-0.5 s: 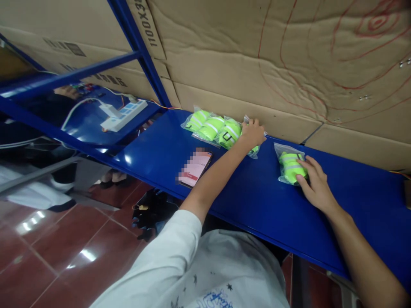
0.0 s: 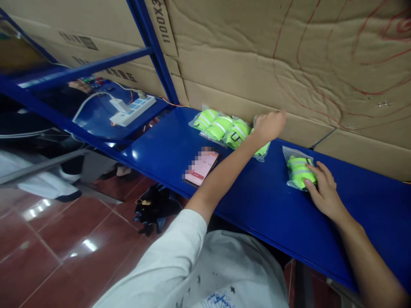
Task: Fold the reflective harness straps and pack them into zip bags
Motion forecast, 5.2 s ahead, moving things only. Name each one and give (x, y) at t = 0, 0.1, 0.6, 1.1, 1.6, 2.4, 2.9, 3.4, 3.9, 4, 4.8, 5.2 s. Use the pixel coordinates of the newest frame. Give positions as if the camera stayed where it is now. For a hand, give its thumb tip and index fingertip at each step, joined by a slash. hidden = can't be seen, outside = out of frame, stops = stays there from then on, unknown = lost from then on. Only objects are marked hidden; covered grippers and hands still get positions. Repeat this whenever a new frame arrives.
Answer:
bagged neon reflective harness: (300, 170) (299, 171) (299, 170) (299, 170) (301, 173) (305, 179) (301, 177) (302, 171) (292, 161) (286, 156) (280, 154) (279, 152)
left hand: (287, 116)/(283, 119) (293, 111)/(287, 120) (286, 77)/(298, 82) (280, 89)/(283, 98) (314, 142)/(313, 146) (314, 179)/(323, 161) (304, 175)/(320, 166) (245, 208)/(256, 195) (238, 178)/(242, 173) (239, 165)/(244, 162) (266, 148)/(257, 131) (265, 150)/(257, 135)
right hand: (305, 181)/(306, 167) (305, 181)/(306, 167) (305, 181)/(306, 167) (305, 181)/(306, 166) (304, 181)/(307, 166) (308, 177)/(311, 163) (312, 177)/(318, 162) (325, 180)/(337, 162) (289, 175)/(297, 157) (285, 171)/(293, 153) (301, 161)/(304, 152) (275, 177)/(277, 154)

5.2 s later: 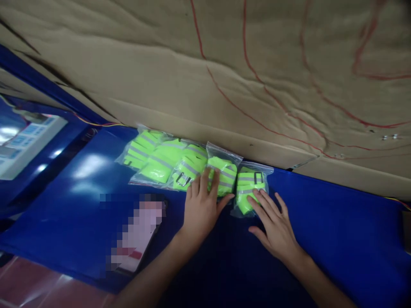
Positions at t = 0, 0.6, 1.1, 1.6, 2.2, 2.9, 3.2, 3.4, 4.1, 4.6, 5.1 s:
clear zip bag: (189, 168) (191, 164) (184, 161) (263, 241) (255, 234) (245, 240) (246, 237) (245, 236) (249, 239) (250, 238) (254, 235)
neon reflective harness with black buckle: (189, 168) (192, 164) (183, 164) (258, 240) (250, 233) (240, 238) (240, 235) (239, 234) (242, 235) (243, 234) (249, 233)
left hand: (230, 193)/(218, 170) (196, 175)/(176, 155) (191, 190)/(148, 180) (245, 248)/(253, 226) (261, 266)/(271, 268) (272, 288)/(255, 284) (265, 275)/(261, 280) (263, 276)/(265, 280) (254, 272)/(262, 281) (262, 281)/(263, 284) (245, 261)/(261, 221)
right hand: (246, 228)/(246, 201) (251, 218)/(248, 197) (250, 219)/(248, 196) (304, 237)/(284, 230) (289, 250)/(287, 251) (270, 280)/(274, 280) (273, 277)/(273, 275) (273, 276)/(273, 276) (280, 262)/(288, 274) (280, 252)/(288, 261) (271, 251)/(265, 229)

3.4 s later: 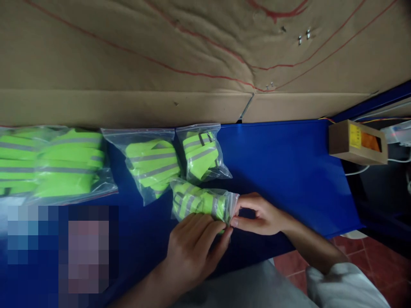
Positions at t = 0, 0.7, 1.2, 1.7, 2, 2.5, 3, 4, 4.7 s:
clear zip bag: (204, 204) (206, 205) (206, 205) (216, 198) (217, 199) (218, 201) (221, 201) outside outside
neon reflective harness with black buckle: (202, 204) (203, 205) (202, 204) (214, 198) (216, 200) (217, 202) (220, 201) (242, 175) (239, 178)
left hand: (226, 229)/(226, 232) (213, 232)/(218, 238) (218, 238)/(217, 240) (215, 222)/(216, 183) (218, 214)/(222, 184) (221, 214)/(226, 188) (224, 217)/(232, 188) outside outside
right hand: (231, 226)/(232, 225) (239, 210)/(245, 217) (237, 202)/(245, 206) (234, 204)/(226, 187) (230, 211)/(220, 189) (230, 207)/(223, 192) (227, 214)/(222, 193) (255, 175)/(247, 165) (251, 180)/(243, 168)

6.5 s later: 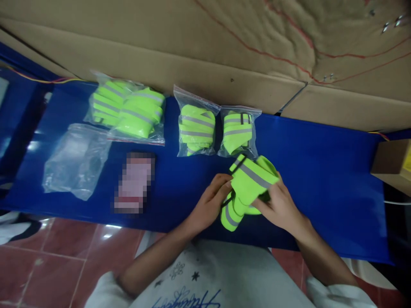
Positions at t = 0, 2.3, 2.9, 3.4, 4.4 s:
neon reflective harness with black buckle: (249, 188) (306, 189) (295, 178) outside hidden
left hand: (231, 182)/(235, 178) (264, 235)/(277, 228) (259, 226)/(270, 226) unknown

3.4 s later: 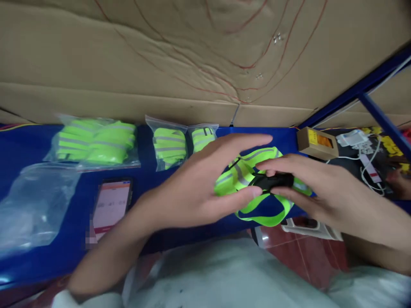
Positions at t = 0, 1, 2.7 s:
neon reflective harness with black buckle: (258, 184) (315, 71) hidden
right hand: (277, 192)/(259, 167) (349, 95)/(338, 73) (242, 105)/(241, 84)

